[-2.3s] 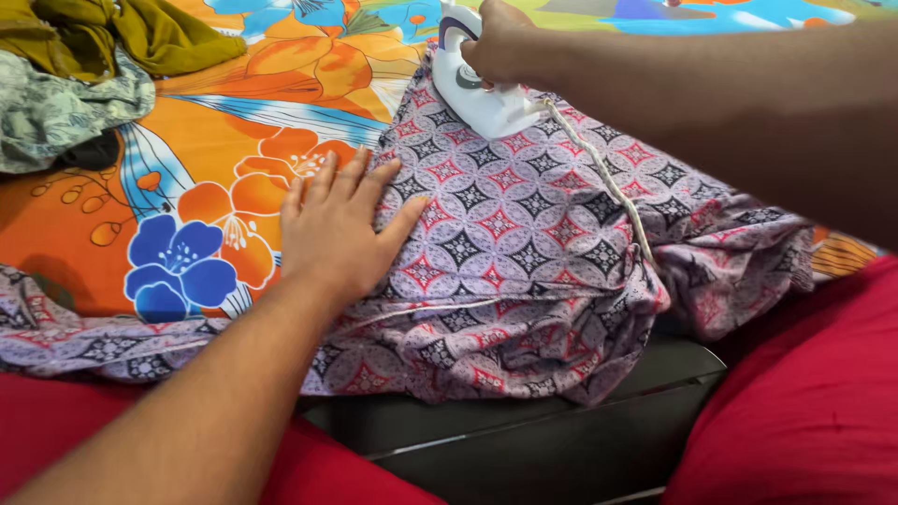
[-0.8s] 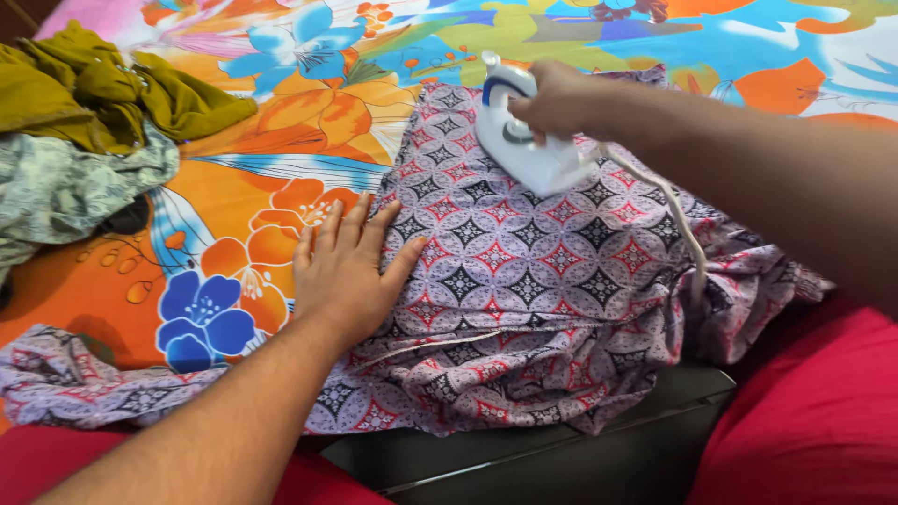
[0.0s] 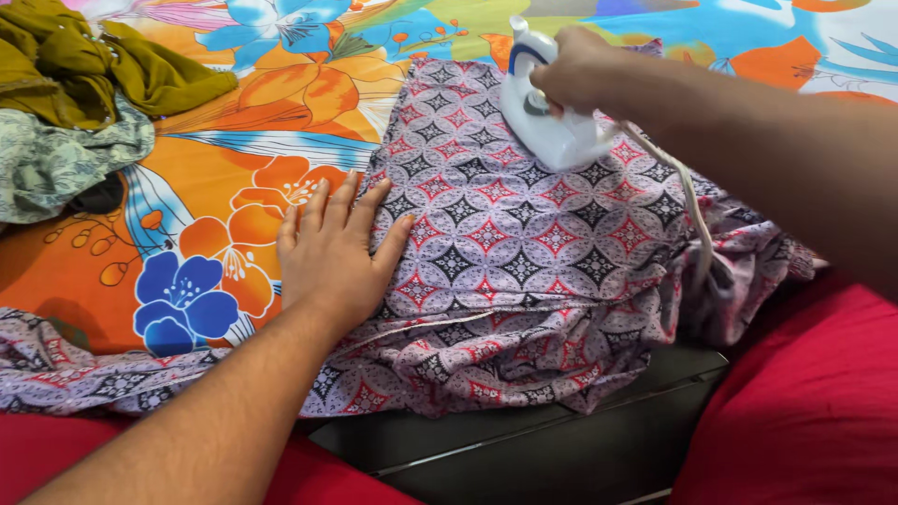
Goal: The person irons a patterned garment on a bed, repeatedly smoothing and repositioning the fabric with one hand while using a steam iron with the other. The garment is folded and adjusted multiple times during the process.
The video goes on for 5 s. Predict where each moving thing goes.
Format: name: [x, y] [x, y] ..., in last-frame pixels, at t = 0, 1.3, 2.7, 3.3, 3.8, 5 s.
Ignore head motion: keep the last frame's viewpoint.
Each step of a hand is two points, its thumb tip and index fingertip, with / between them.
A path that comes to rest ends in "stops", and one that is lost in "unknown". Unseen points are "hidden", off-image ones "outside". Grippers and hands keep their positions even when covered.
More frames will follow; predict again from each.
white and blue iron: [553, 107] [622, 95] [570, 146] [515, 180] [456, 145] [440, 240]
purple diamond-patterned garment: [526, 252] [529, 238] [521, 248] [537, 278] [524, 253] [584, 222]
left hand: [407, 225]/[381, 180] [401, 224]/[379, 181] [401, 221]/[380, 179] [395, 227]/[366, 180] [383, 237]/[330, 226] [349, 225]/[337, 254]
right hand: [538, 83]/[554, 99] [617, 63]/[630, 83] [561, 115]/[578, 108] [507, 148]/[515, 144] [432, 114]/[447, 113] [439, 235]/[456, 213]

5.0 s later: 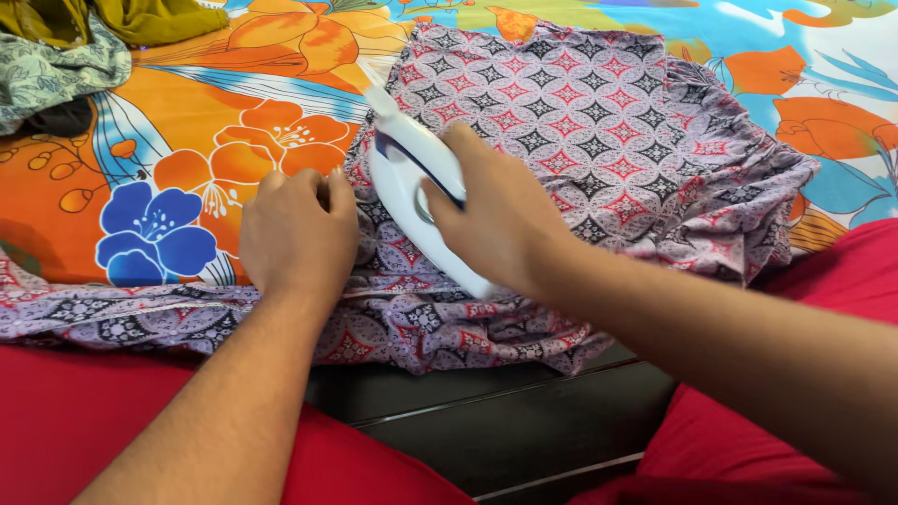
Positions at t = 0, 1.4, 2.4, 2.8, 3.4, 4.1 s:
white and blue iron: [432, 196] [548, 167] [621, 169] [630, 146] [655, 114] [737, 119]
purple diamond-patterned garment: [575, 196] [498, 233] [524, 219] [533, 218] [545, 220] [576, 213]
left hand: [340, 173]/[324, 204] [336, 177]/[319, 204] [415, 195]/[392, 157] [415, 199]/[395, 160] [413, 199]/[393, 159] [563, 251]/[519, 173]
right hand: [432, 191]/[451, 171] [542, 138]/[561, 117] [625, 147]/[652, 126] [617, 116]/[640, 106] [652, 86]/[661, 84] [732, 80]/[743, 91]

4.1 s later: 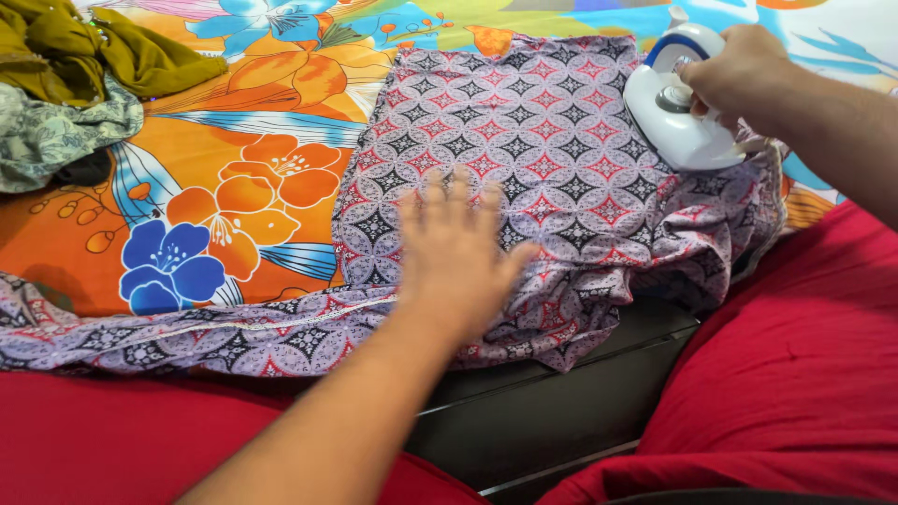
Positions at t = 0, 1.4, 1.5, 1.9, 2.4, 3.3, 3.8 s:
white and blue iron: [682, 104] [621, 124] [608, 123] [622, 90] [622, 90] hidden hidden
purple diamond-patterned garment: [540, 210] [353, 218] [332, 229] [381, 234] [421, 190] [468, 126] [536, 33]
left hand: [533, 247]/[484, 180] [220, 233]/[213, 210] [184, 240]/[181, 213] [313, 201]/[314, 190] [396, 40]/[380, 17] outside outside/[426, 55]
right hand: [675, 68]/[687, 76] [601, 85]/[612, 93] [582, 89]/[591, 99] [465, 176]/[445, 91] [462, 88]/[423, 98] [547, 56]/[489, 76] outside

